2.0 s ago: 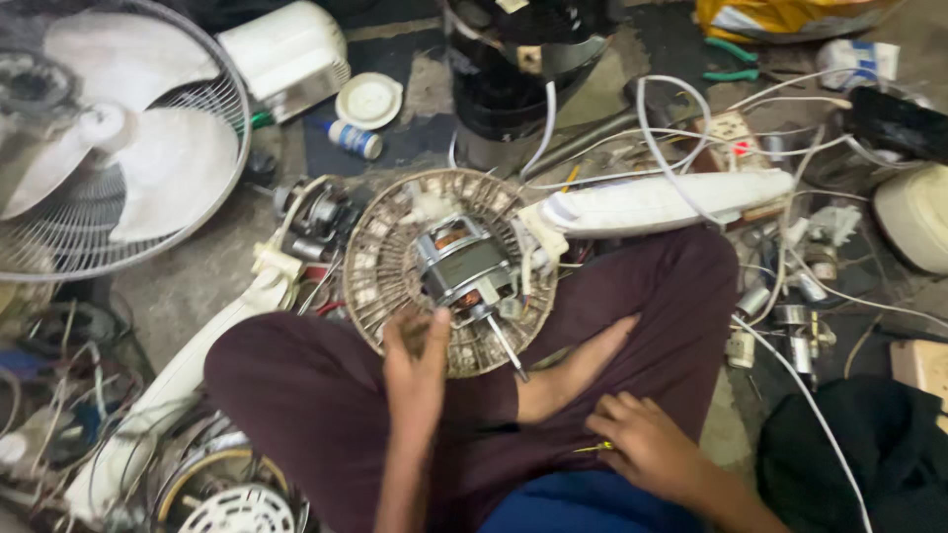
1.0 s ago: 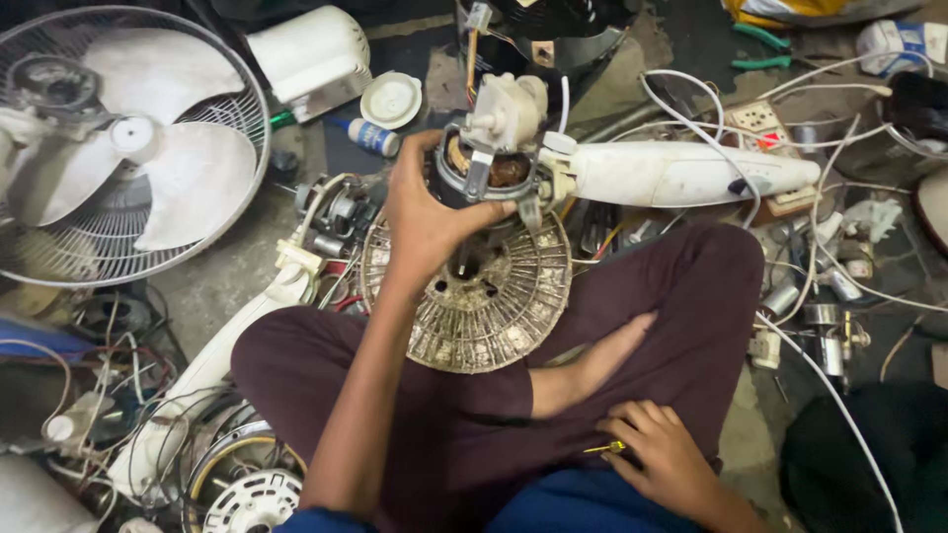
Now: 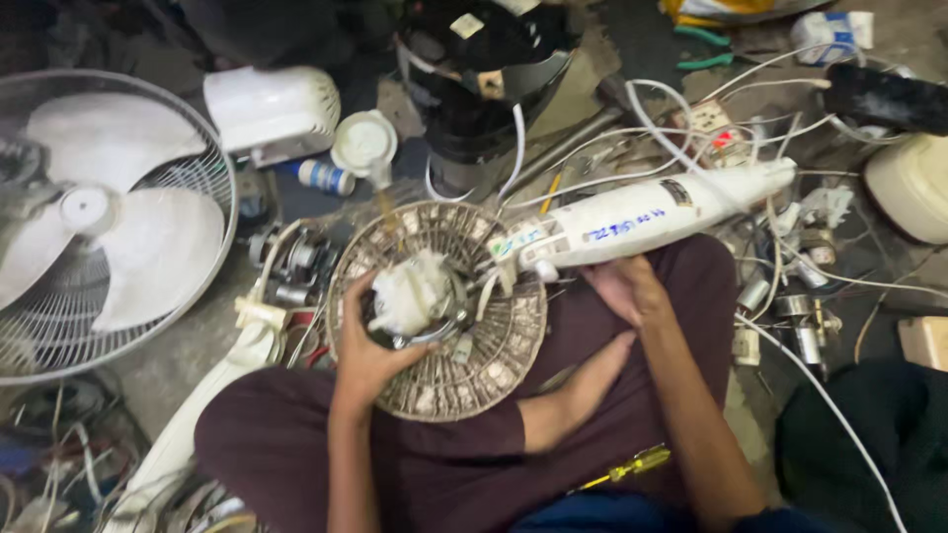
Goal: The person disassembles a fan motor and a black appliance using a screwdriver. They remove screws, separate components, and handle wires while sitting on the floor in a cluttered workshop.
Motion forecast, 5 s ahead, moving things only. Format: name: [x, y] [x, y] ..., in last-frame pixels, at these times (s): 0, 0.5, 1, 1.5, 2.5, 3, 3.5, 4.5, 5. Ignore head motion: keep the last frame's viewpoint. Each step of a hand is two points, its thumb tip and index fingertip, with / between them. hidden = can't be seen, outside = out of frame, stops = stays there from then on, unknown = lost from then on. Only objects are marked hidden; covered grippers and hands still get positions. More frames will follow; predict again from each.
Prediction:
fan motor with white stand column: [418, 299] [411, 313] [402, 310] [397, 311] [408, 292] [400, 300] [396, 339] [401, 338] [406, 336]
long screwdriver with green handle and yellow shaft: [552, 190] [552, 190] [578, 158] [646, 307] [582, 388] [543, 438] [648, 458] [445, 326] [421, 374]
left hand: [433, 348]/[372, 277] [431, 353]/[367, 287] [416, 356]/[362, 285] [417, 357]/[363, 284] [417, 350]/[365, 271] [408, 361]/[354, 279] [430, 397]/[350, 341] [450, 349]/[443, 325] [446, 355]/[443, 328]
right hand: [606, 270]/[593, 238] [534, 195]/[563, 175] [625, 113]/[609, 104] [605, 171]/[595, 169] [512, 376]/[480, 340] [572, 409]/[554, 394] [822, 234]/[840, 160] [784, 33]/[619, 94] [735, 118]/[597, 66]

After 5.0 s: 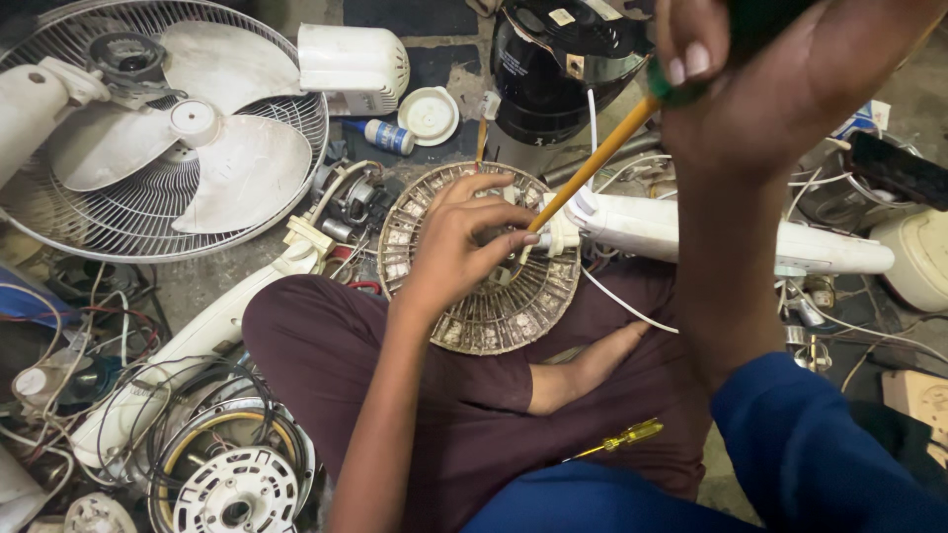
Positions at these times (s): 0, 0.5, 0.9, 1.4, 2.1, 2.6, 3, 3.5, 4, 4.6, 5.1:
fan motor with white stand column: [496, 222] [498, 227] [489, 220] [496, 205] [500, 223] [498, 217] [500, 216] [506, 209] [503, 228] [541, 253] [521, 250]
long screwdriver with green handle and yellow shaft: [640, 113] [623, 165] [630, 136] [630, 116] [562, 97] [530, 81] [509, 99] [513, 102] [570, 165] [655, 68] [634, 55]
left hand: [531, 243]/[531, 222] [530, 262]/[520, 195] [512, 224]/[497, 183] [505, 234]/[470, 173] [464, 265]/[446, 242] [448, 263]/[447, 250] [452, 260]/[451, 250] [517, 267]/[471, 173] [529, 281]/[470, 192] [451, 237]/[503, 211] [415, 224]/[494, 214]
right hand: outside outside [899, 17]/[802, 45] outside outside outside outside outside [823, 15]/outside outside outside

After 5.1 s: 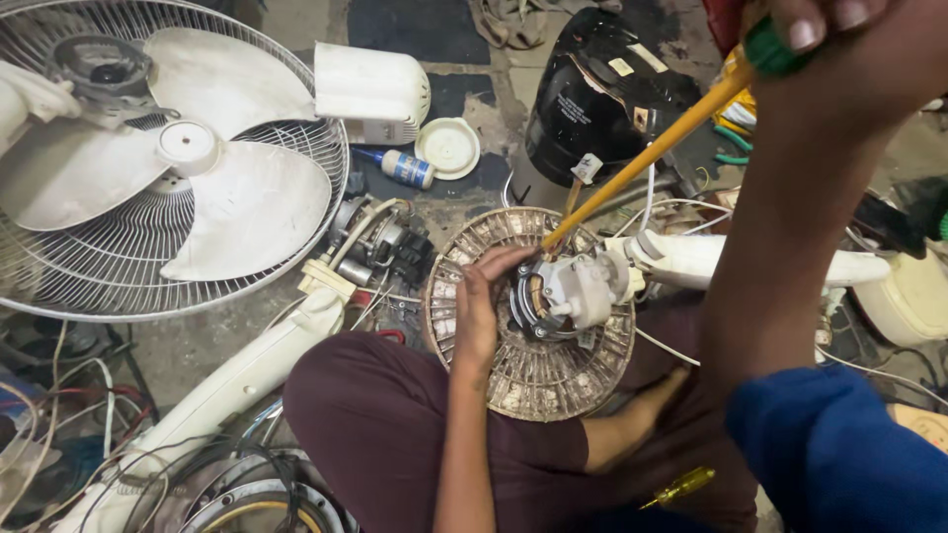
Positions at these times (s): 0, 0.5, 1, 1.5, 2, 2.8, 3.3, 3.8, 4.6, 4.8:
fan motor with white stand column: [566, 293] [569, 288] [565, 278] [564, 284] [569, 283] [569, 281] [576, 292] [568, 322] [586, 305] [587, 304]
long screwdriver with green handle and yellow shaft: [696, 116] [689, 122] [626, 113] [662, 132] [671, 227] [674, 87] [938, 148] outside [791, 215] [796, 219]
left hand: [462, 268]/[529, 256] [468, 273]/[530, 256] [481, 259]/[513, 243] [492, 268]/[512, 249] [496, 277]/[504, 259] [502, 271]/[504, 250] [497, 276]/[518, 263] [550, 234]/[571, 260] [572, 219]/[599, 267] [573, 221]/[599, 269]
right hand: outside outside outside [927, 23]/[843, 85] outside/[873, 269] outside/[861, 36] outside outside outside/[900, 141] outside/[912, 144]

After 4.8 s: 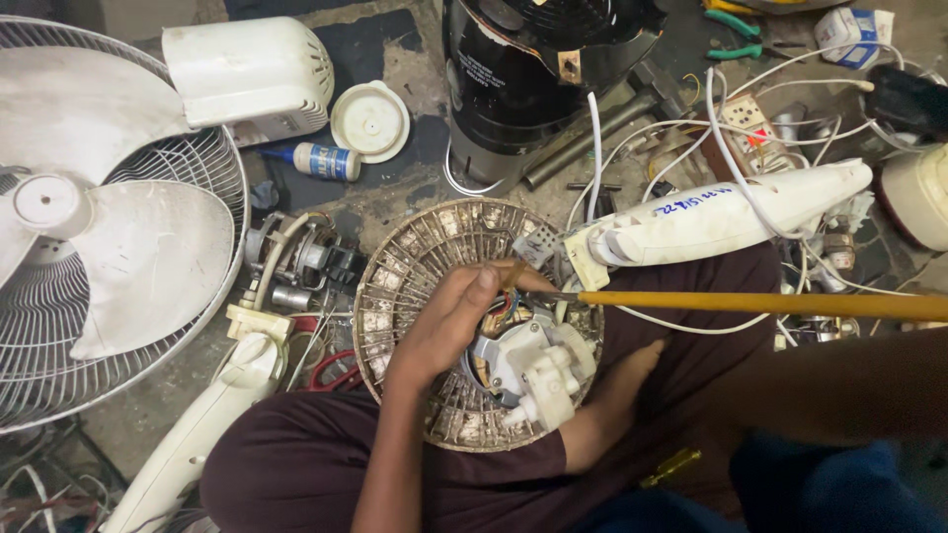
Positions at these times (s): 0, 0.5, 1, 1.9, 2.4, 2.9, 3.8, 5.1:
fan motor with white stand column: [527, 363] [527, 367] [525, 368] [501, 315] [505, 311] [469, 296] [492, 325] [479, 321]
long screwdriver with green handle and yellow shaft: [785, 303] [788, 320] [809, 367] [692, 76] [742, 85] [713, 280] [696, 395] [696, 395]
left hand: [490, 270]/[546, 296] [494, 275]/[547, 300] [490, 269]/[542, 303] [454, 234]/[481, 251] [442, 241]/[484, 253] [404, 267]/[435, 261] [449, 289]/[458, 257] [515, 256]/[522, 218]

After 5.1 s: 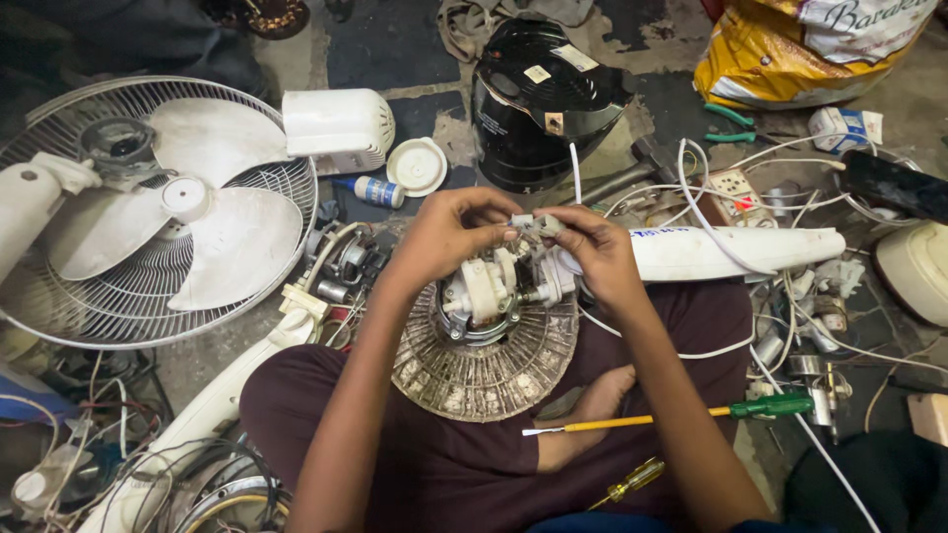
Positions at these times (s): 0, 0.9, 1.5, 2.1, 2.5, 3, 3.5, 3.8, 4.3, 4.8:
left hand: [510, 238]/[518, 213] [503, 220]/[501, 195] [523, 210]/[512, 222] [523, 215]/[511, 224] [522, 222]/[512, 229] [510, 218]/[524, 223] [508, 224]/[507, 218] [506, 224]/[502, 219] [505, 219]/[512, 210] [484, 225]/[485, 197]
right hand: [557, 233]/[543, 216] [557, 233]/[554, 209] [562, 221]/[551, 207] [557, 231]/[547, 217] [552, 232]/[541, 215] [549, 229]/[538, 209] [537, 236]/[540, 225] [530, 233]/[535, 225] [533, 193]/[530, 211] [511, 234]/[501, 235]

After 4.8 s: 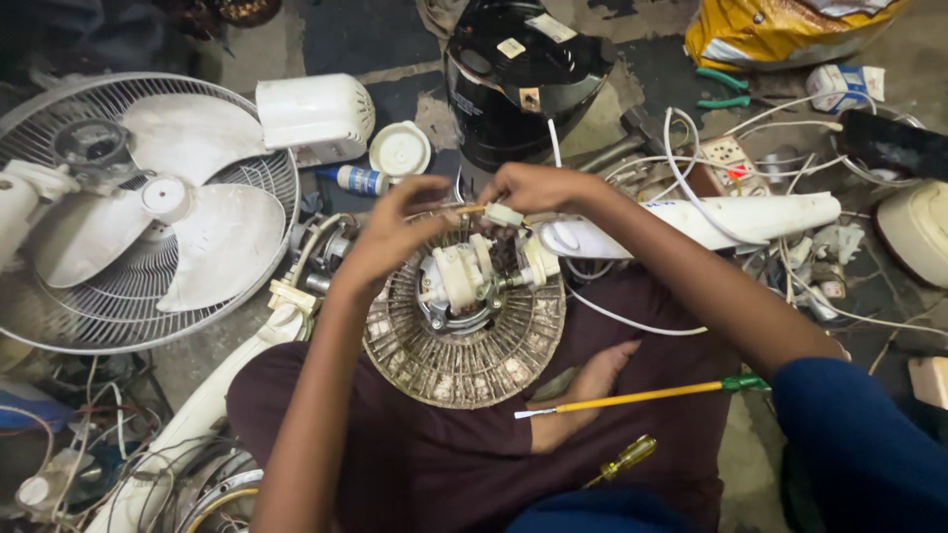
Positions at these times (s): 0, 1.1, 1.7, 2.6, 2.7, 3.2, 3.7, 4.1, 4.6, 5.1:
fan motor with white stand column: [459, 281] [478, 288] [475, 285] [467, 298] stops
small yellow screwdriver: [622, 462] [622, 462] [622, 462] [568, 243] [567, 237] [559, 235] [551, 234] [553, 249] [561, 238] [558, 236]
left hand: [454, 223]/[455, 194] [502, 245]/[502, 233] [470, 242]/[460, 230] [486, 211]/[500, 249] [480, 208]/[498, 245] [481, 206]/[500, 246] [489, 210]/[492, 248] [481, 210]/[489, 251] [483, 239]/[494, 252] [493, 258]/[493, 257]
right hand: [492, 228]/[483, 229] [524, 271]/[518, 249] [513, 246]/[504, 230] [588, 256]/[568, 235] [580, 245]/[563, 226] [574, 243]/[556, 226] [562, 247]/[563, 239] [553, 248]/[565, 264] [573, 246]/[537, 212] [570, 248]/[537, 209]

